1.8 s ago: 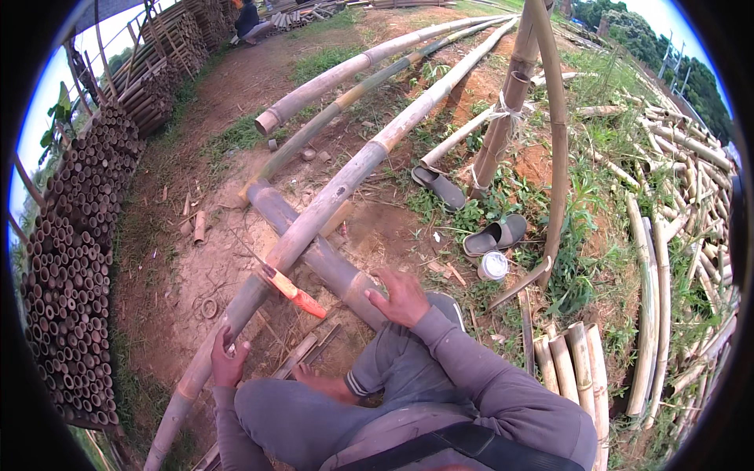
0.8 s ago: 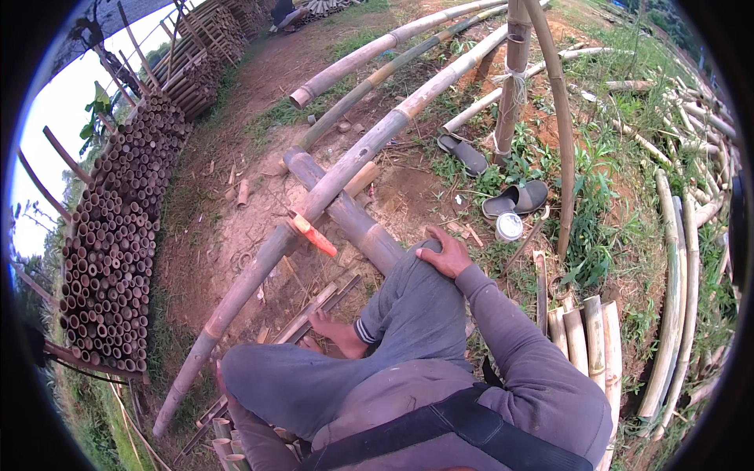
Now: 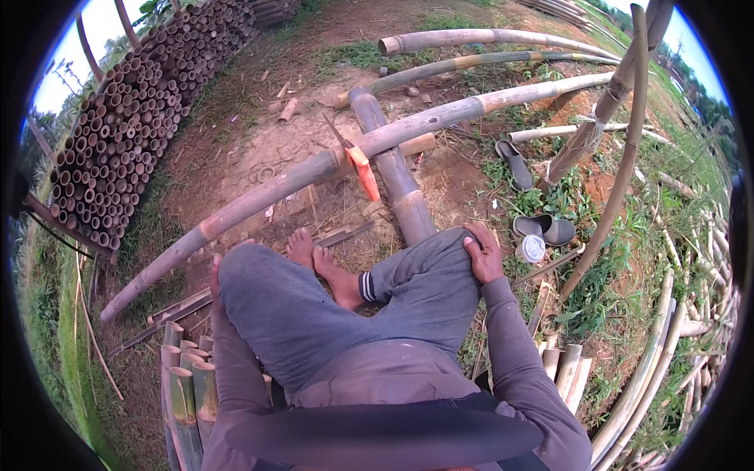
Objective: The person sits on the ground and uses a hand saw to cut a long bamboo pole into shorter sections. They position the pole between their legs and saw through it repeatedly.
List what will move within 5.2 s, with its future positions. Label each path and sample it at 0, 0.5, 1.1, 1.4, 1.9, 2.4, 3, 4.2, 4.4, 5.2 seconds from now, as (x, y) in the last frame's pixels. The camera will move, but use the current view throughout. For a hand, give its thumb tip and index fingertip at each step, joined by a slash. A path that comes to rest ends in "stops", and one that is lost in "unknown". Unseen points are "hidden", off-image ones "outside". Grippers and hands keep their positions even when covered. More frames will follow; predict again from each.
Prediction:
left hand: (212, 252)/(243, 244) (218, 263)/(239, 253) (250, 234)/(286, 230) (221, 261)/(252, 256) (197, 271)/(231, 252) (216, 187)/(223, 190) (260, 198)/(250, 179) (256, 208)/(248, 200) stops
right hand: (467, 242)/(467, 226) (465, 233)/(465, 220) (377, 266)/(378, 248) (374, 261)/(375, 245) (375, 261)/(374, 246) (375, 265)/(376, 250) (357, 260)/(352, 247) (364, 262)/(362, 249) stops

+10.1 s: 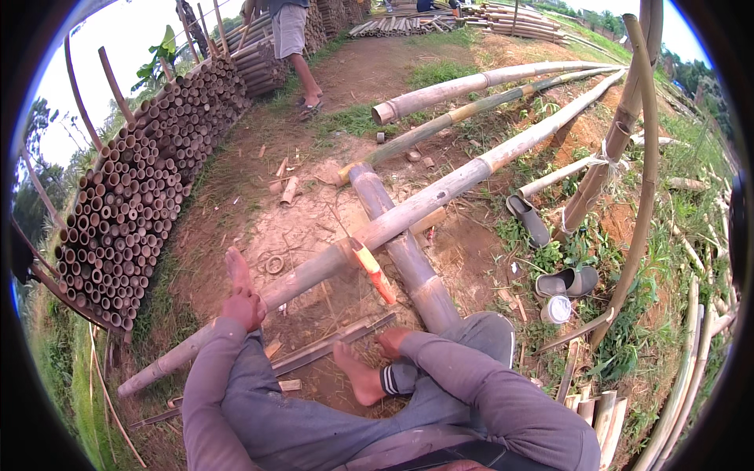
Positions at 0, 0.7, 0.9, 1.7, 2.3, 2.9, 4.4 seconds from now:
right hand: (383, 352)/(377, 341) (380, 354)/(374, 342) (381, 354)/(375, 342) (385, 352)/(380, 339) (393, 350)/(390, 335) (394, 350)/(390, 334) outside/(667, 428)

